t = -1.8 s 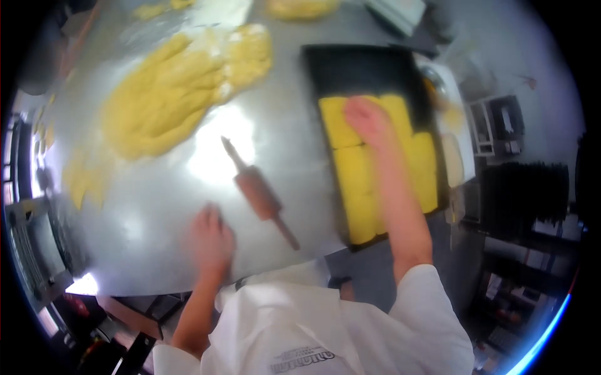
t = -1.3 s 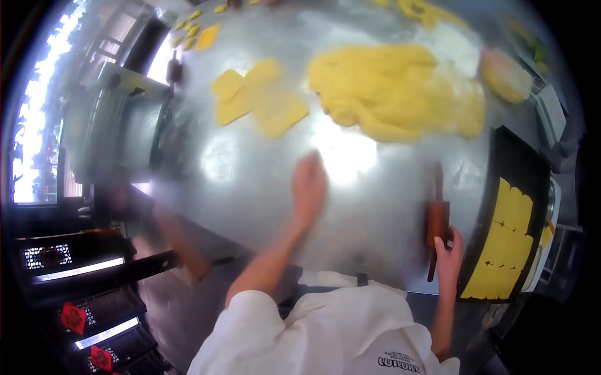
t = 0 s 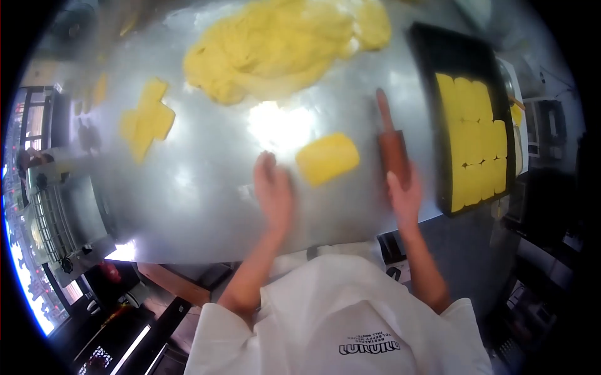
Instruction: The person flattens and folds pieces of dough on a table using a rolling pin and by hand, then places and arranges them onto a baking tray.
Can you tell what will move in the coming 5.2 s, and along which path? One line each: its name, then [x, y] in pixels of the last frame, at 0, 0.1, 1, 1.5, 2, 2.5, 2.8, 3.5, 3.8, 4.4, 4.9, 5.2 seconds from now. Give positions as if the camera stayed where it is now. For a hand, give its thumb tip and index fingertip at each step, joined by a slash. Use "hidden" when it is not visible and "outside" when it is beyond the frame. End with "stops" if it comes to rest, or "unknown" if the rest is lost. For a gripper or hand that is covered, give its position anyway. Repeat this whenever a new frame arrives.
wooden rolling pin: [393, 157] [389, 154] [398, 120] [397, 125] [397, 126] [374, 128] [324, 165] [326, 165] [396, 125] [413, 137] [411, 140] [406, 139]
flat yellow dough piece: [328, 157] [328, 157] [322, 154] [319, 161] [318, 160] [325, 164] [315, 158] [315, 158] [321, 161] [365, 183] [358, 185] [363, 188]
left hand: [282, 169]/[268, 154] [290, 170]/[273, 153] [360, 138]/[326, 118] [353, 136]/[330, 118] [366, 146]/[336, 125] [320, 162]/[293, 148] [280, 168]/[277, 180] [286, 167]/[281, 183] [303, 157]/[289, 149] [370, 205]/[372, 191] [357, 169]/[356, 155] [369, 169]/[362, 144]
right hand: [390, 174]/[402, 159] [385, 169]/[395, 159] [403, 137]/[418, 113] [404, 145]/[415, 117] [404, 143]/[415, 116] [386, 148]/[391, 113] [342, 164]/[336, 139] [337, 163]/[334, 132] [413, 130]/[411, 123] [430, 147]/[430, 139] [428, 150]/[429, 141] [423, 150]/[425, 140]

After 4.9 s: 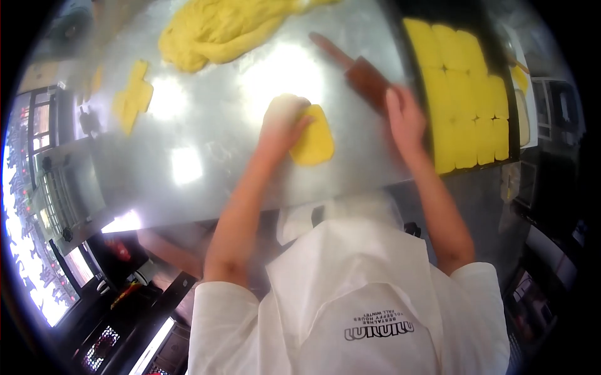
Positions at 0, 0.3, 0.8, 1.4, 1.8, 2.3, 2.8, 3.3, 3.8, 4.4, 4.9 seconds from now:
wooden rolling pin: [370, 84] [368, 84] [352, 89] [320, 152] [322, 156] [366, 87] stops
left hand: [309, 118]/[306, 103] [318, 115]/[302, 87] [299, 123]/[275, 100] [270, 144]/[265, 159] [277, 154]/[271, 166] [337, 170]/[326, 125] [304, 182]/[304, 160] [303, 182]/[305, 162] [284, 177]/[285, 161] [282, 177]/[283, 162] [306, 164]/[292, 127]
right hand: [390, 93]/[395, 85] [386, 94]/[392, 85] [357, 108]/[370, 84] [325, 159]/[327, 123] [329, 176]/[331, 133] [376, 97]/[387, 84] [326, 152]/[343, 143] [326, 159]/[346, 148] [307, 162]/[325, 152] [299, 162]/[318, 152] [309, 109]/[309, 112]

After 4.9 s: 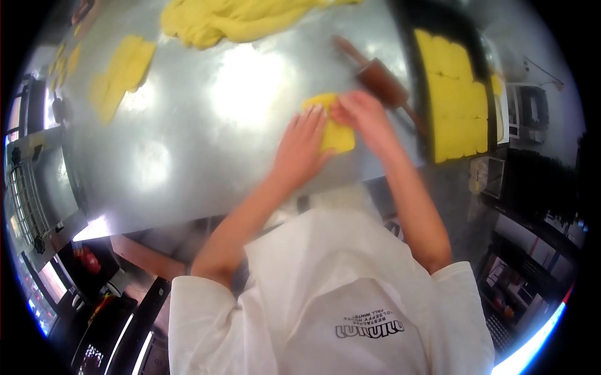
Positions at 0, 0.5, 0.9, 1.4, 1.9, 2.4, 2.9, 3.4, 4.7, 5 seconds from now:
flat yellow dough piece: [331, 125] [331, 123] [333, 122] [333, 122] [331, 124] [333, 122] [331, 123] [335, 127] [485, 73] [481, 67]
left hand: [333, 150]/[324, 113] [311, 133]/[301, 101] [304, 130]/[305, 102] [288, 109]/[287, 96] [297, 111]/[293, 108] [295, 134]/[294, 123] [297, 129]/[300, 122] [331, 99]/[323, 91] [487, 62]/[483, 59] [482, 56]/[479, 54]
right hand: [342, 97]/[337, 100] [365, 91]/[359, 85] [359, 103]/[358, 95] [351, 109]/[345, 102] [342, 106]/[334, 103] [355, 123]/[354, 123] [341, 148]/[362, 139] [379, 128]/[386, 129] [489, 83]/[485, 85] [486, 77]/[484, 82]

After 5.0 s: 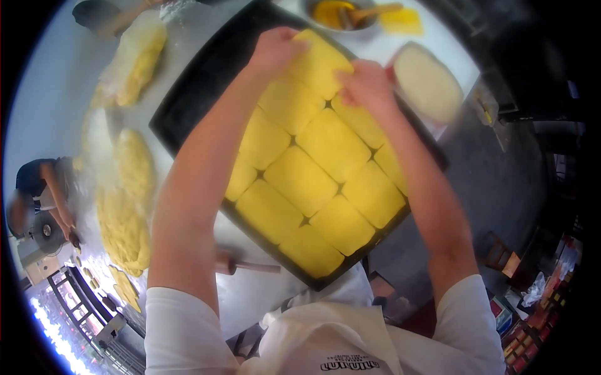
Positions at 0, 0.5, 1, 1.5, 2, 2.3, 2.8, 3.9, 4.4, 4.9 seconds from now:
wooden rolling pin: [224, 262] [224, 262] [224, 262] [224, 262] [224, 262] [224, 262] [224, 262] [224, 262] [224, 262] [211, 268]
flat yellow dough piece: [320, 64] [324, 69] [323, 69] [320, 67] [308, 63] [304, 62] [315, 64] stops
left hand: [308, 43]/[304, 42] [312, 43]/[306, 43] [310, 40]/[303, 39] [291, 60]/[288, 40] [321, 100]/[304, 67] [325, 100]/[306, 68] [305, 124]/[290, 89] [334, 108]/[325, 75] [202, 290]/[180, 280] [220, 313]/[199, 301]
right hand: [337, 73]/[345, 82] [344, 76]/[351, 83] [337, 92]/[347, 72] [344, 98]/[353, 74] [319, 77]/[313, 52] [302, 76]/[303, 50] [359, 95]/[360, 76] [334, 195]/[329, 185] [221, 270]/[211, 252] [216, 283]/[190, 276]

